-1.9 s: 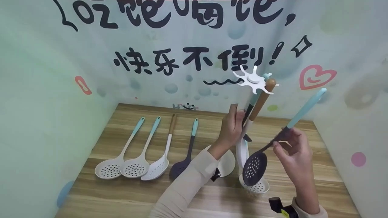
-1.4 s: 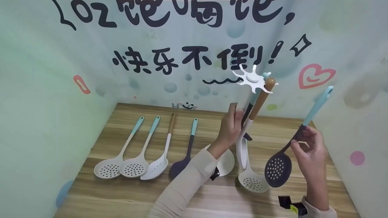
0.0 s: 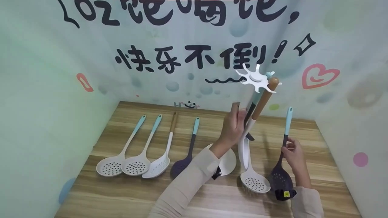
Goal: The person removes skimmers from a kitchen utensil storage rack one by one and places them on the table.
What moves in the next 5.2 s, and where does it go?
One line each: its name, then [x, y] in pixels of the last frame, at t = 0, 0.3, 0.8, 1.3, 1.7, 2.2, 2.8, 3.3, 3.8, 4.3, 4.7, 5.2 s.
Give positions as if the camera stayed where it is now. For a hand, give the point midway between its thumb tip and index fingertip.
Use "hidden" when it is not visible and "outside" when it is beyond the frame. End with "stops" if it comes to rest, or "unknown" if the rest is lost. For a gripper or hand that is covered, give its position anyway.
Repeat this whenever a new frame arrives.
dark skimmer with teal handle: [284, 148] [281, 150] [274, 150] [269, 154] [268, 156] stops
right hand: [284, 138] [279, 138] [274, 141] [267, 146] [267, 148] [266, 147] [270, 127] [263, 114] [255, 113] [253, 117] [253, 117] [257, 116]

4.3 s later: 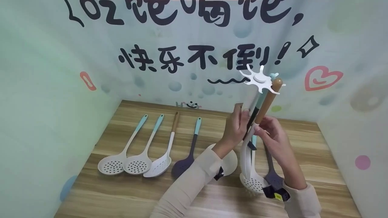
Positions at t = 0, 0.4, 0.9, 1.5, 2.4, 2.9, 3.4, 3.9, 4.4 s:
white skimmer with wooden handle: [254, 127] [254, 127] [258, 127] [268, 130] [308, 134] [322, 142] [315, 149] [307, 151] [296, 152]
right hand: [255, 118] [255, 118] [259, 118] [270, 123] [309, 125] [323, 130] [317, 137] [308, 138] [294, 140]

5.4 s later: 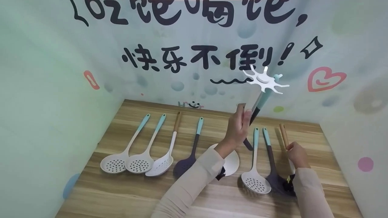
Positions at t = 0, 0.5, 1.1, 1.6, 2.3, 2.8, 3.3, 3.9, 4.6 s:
dark skimmer with teal handle: [254, 116] [254, 116] [254, 116] [254, 116] [254, 116] [254, 116] [254, 116] [254, 116] [256, 124]
right hand: [288, 147] [286, 149] [283, 126] [281, 87] [277, 85] [268, 89] [260, 92] [272, 94] [262, 109]

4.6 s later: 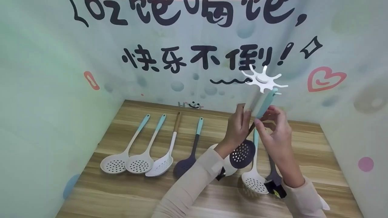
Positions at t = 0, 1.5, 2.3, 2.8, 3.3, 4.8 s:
dark skimmer with teal handle: [255, 124] [267, 127] [300, 132] [320, 140] [324, 146] [320, 152]
right hand: [261, 109] [272, 113] [302, 117] [321, 123] [325, 129] [320, 134]

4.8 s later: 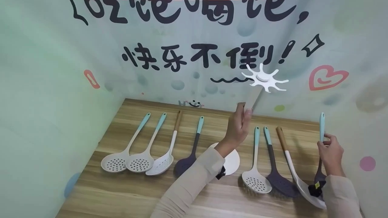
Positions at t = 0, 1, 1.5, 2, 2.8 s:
dark skimmer with teal handle: [321, 151] [309, 155] hidden hidden [304, 160]
right hand: [321, 133] [301, 145] unknown

